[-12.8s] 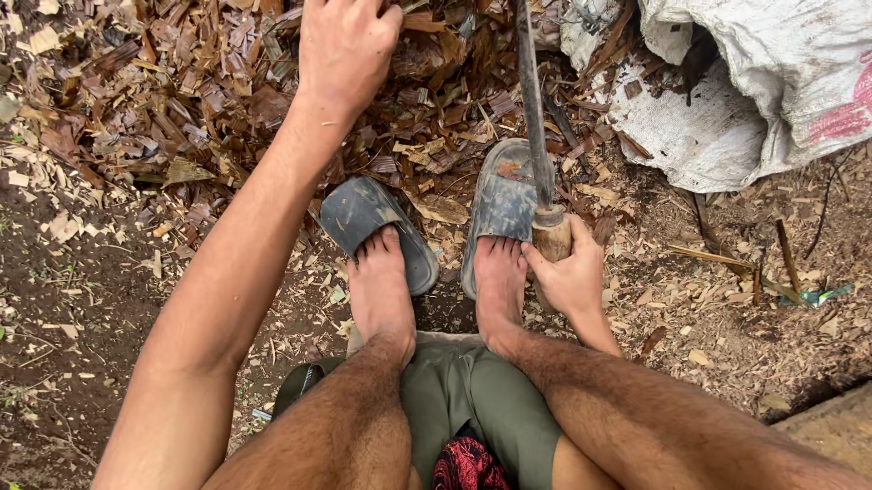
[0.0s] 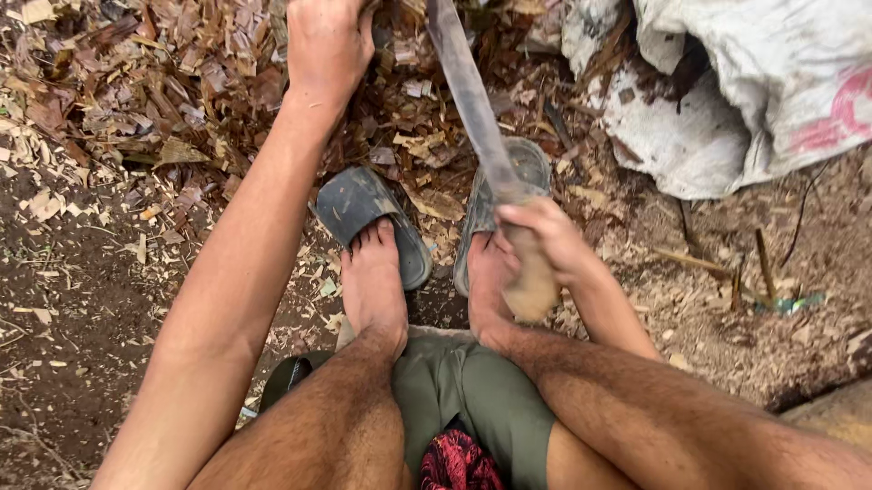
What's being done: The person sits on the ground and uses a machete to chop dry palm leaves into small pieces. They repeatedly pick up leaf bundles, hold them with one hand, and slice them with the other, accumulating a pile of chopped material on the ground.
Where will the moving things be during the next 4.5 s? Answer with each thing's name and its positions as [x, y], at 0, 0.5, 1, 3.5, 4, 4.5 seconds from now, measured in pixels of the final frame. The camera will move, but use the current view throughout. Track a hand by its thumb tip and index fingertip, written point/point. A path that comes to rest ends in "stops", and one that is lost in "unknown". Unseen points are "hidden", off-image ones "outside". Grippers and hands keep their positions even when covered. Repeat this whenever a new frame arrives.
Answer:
machete with wooden handle: [477, 116] [492, 89] [466, 90] [498, 63] [473, 70] [478, 71]
left hand: [365, 10]/outside outside outside [347, 37]/[372, 7] [354, 31]/[371, 11] [354, 21]/[361, 10]
right hand: [496, 214]/[500, 216] [498, 208]/[503, 188] [481, 200]/[496, 183] [539, 186]/[550, 167] [514, 174]/[528, 164] [492, 191]/[502, 177]

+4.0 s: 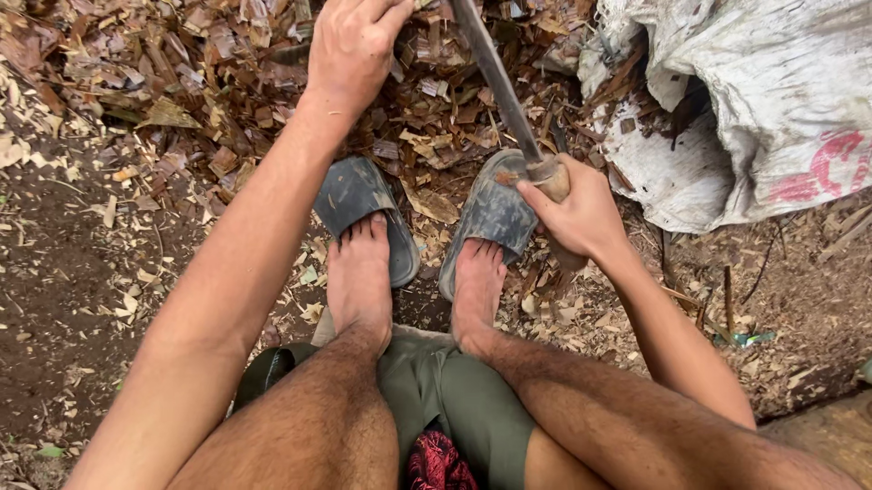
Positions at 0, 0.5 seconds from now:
right hand: [523, 190]/[536, 182] [502, 204]/[512, 192]

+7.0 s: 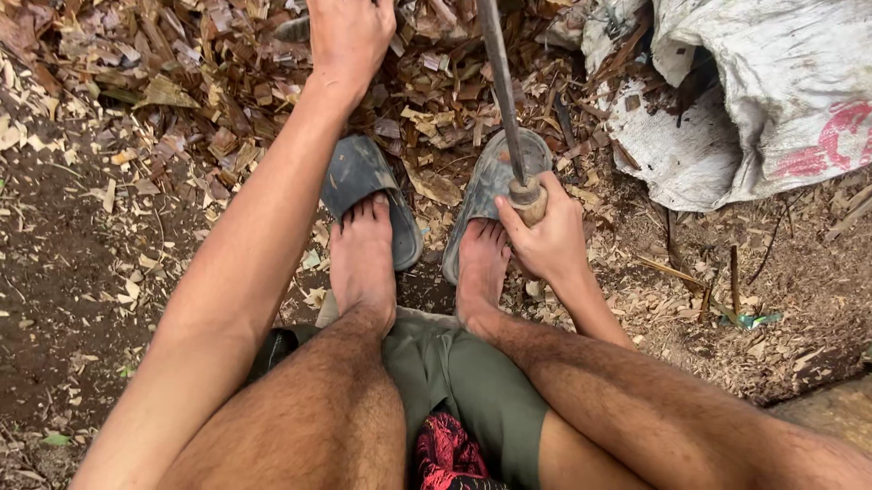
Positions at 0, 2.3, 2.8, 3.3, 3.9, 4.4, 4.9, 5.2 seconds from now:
machete with wooden handle: [503, 88] [471, 73] [458, 84] [452, 86] [561, 105] [511, 93] [546, 79] [516, 84]
right hand: [490, 198]/[508, 190] [487, 182]/[500, 173] [477, 196]/[493, 187] [479, 196]/[489, 196] [548, 214]/[560, 208] [499, 210]/[515, 203] [537, 203]/[538, 193] [515, 200]/[522, 195]

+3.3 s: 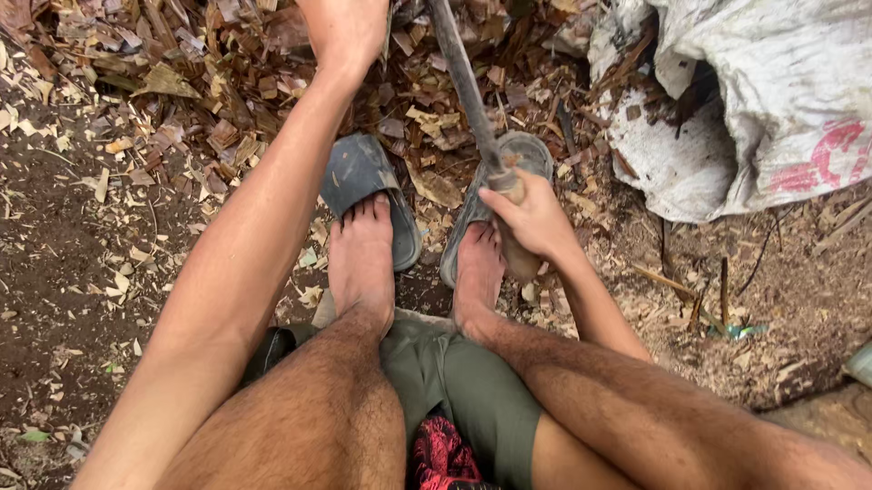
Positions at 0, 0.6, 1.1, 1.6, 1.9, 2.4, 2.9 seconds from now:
machete with wooden handle: [467, 88] [577, 113] [528, 99] [563, 87] [532, 90] [526, 57] [516, 82]
left hand: [381, 79]/[377, 53] [380, 238]/[384, 208] unknown
right hand: [489, 200]/[499, 200] [558, 221]/[570, 215] [510, 215]/[525, 208] [549, 210]/[550, 200] [526, 206]/[533, 201] [531, 201]/[539, 184] [524, 199]/[525, 198]

